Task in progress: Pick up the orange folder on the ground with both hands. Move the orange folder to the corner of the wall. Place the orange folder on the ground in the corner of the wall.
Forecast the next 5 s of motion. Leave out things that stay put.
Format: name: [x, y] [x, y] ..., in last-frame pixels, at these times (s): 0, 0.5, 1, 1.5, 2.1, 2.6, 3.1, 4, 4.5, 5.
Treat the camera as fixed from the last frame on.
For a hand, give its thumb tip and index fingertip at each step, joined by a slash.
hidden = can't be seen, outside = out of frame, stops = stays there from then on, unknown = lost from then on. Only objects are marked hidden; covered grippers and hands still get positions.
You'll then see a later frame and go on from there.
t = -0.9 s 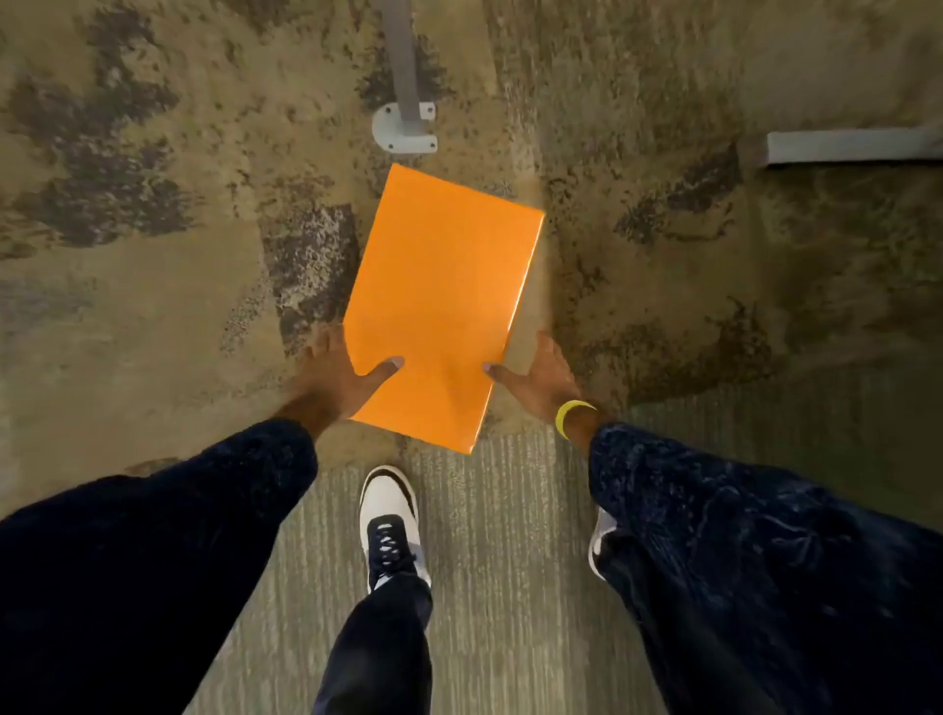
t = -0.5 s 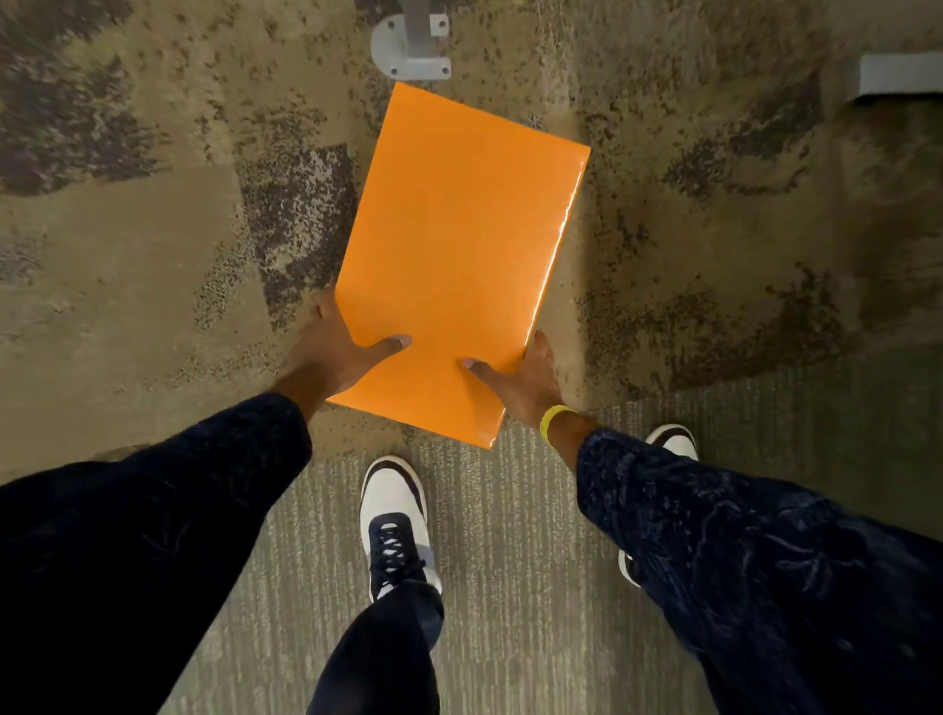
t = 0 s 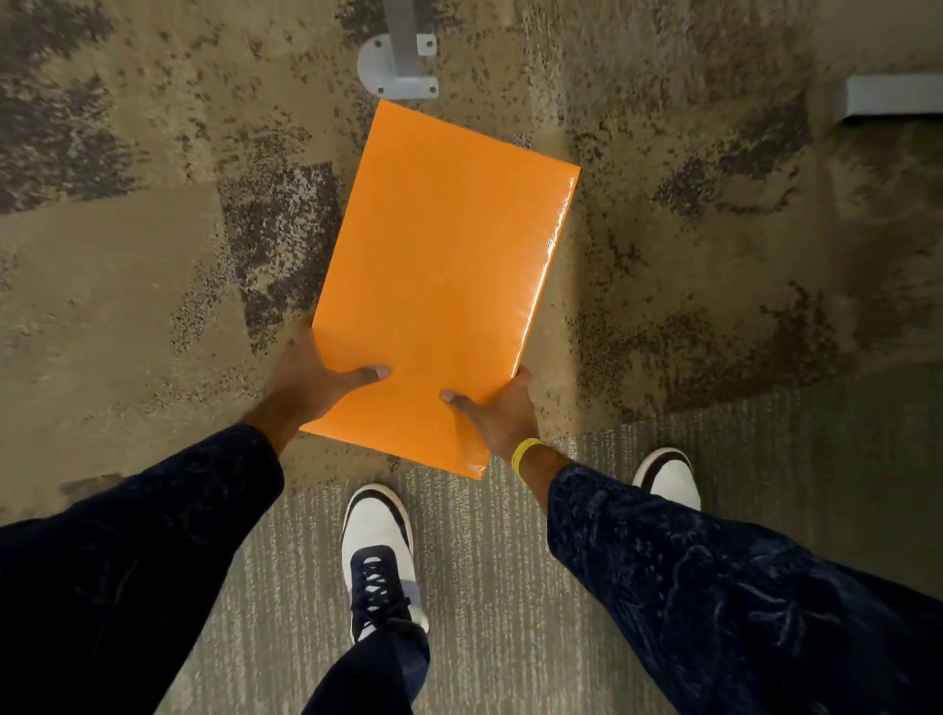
orange box-shaped folder: [438, 286] [539, 318] [717, 273] [869, 250] [899, 241] outside outside outside [915, 223] [916, 228]
left hand: [386, 374]/[325, 319] [486, 398]/[427, 339] [650, 333]/[601, 267] [782, 288]/[738, 219] [827, 262]/[786, 191] [824, 278]/[843, 185] [902, 294]/[925, 193] [859, 266]/[908, 199] [825, 286]/[858, 197] [826, 275]/[837, 182]
right hand: [444, 394]/[506, 366] [547, 417]/[593, 397] [706, 377]/[745, 365] [831, 335]/[854, 336] [861, 317]/[873, 328] [877, 333]/[940, 342] [874, 330]/outside [871, 299]/[940, 339] [848, 302]/[891, 353] [841, 311]/[876, 339]

